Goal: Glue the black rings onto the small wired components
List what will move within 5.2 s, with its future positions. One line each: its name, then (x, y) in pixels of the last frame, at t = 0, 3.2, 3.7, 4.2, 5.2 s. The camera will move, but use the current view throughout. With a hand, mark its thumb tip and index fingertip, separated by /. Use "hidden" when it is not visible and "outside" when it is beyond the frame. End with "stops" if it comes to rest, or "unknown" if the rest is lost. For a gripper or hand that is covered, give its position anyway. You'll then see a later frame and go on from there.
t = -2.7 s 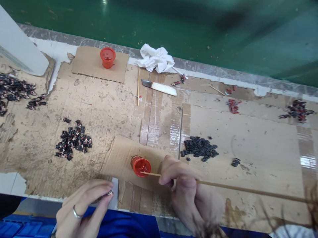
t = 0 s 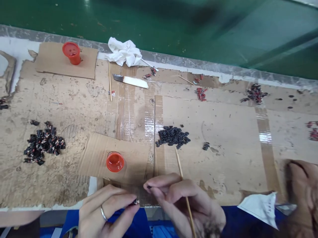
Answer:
long wooden glue stick: (186, 195) hidden (166, 190) (163, 186) (175, 171)
small black wired component: (135, 202) (199, 143) stops
left hand: (133, 203)/(136, 200) (49, 163)/(46, 162) unknown

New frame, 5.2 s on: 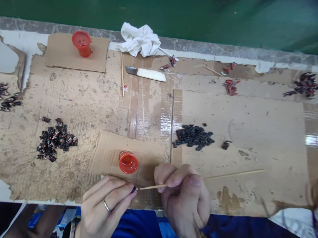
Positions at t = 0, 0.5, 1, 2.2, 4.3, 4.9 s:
long wooden glue stick: (203, 179) (239, 193) (291, 212) (217, 212) hidden hidden
small black wired component: (135, 190) (132, 189) hidden (149, 201) (231, 162) (231, 162)

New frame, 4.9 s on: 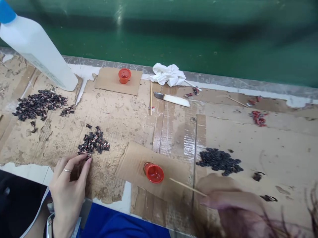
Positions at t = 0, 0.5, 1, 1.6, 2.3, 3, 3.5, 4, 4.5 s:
long wooden glue stick: hidden (235, 206) (240, 186) (236, 202) (234, 200) outside outside outside (233, 191)
small black wired component: (88, 156) hidden hidden (165, 200) (166, 201) (178, 218) (195, 237) (184, 223) (170, 208)

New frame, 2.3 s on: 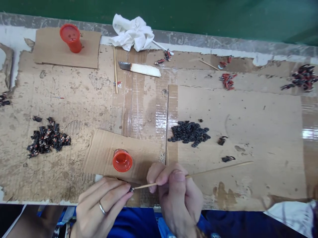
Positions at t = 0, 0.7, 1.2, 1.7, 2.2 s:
long wooden glue stick: (194, 175) (239, 222) (199, 219) (231, 209) (195, 164)
small black wired component: (131, 190) (140, 208) (158, 221) (147, 210) (130, 201)
left hand: (121, 197)/(132, 190) (137, 215)/(140, 209) (148, 232)/(156, 225) (140, 210)/(149, 213) (126, 201)/(128, 201)
right hand: (175, 169)/(157, 188) (240, 230)/(201, 227) (166, 223)/outside (178, 179)/(196, 197) (174, 147)/(180, 162)

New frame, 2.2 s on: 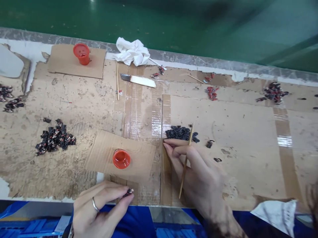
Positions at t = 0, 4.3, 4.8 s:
long wooden glue stick: (186, 162) (179, 182) (173, 184)
small black wired component: hidden (75, 149) (75, 156)
left hand: (127, 191)/(128, 193) (75, 153)/(73, 149) (70, 161)/(75, 153)
right hand: (168, 148)/(173, 161) (153, 168)/(145, 178) (134, 159)/(124, 173)

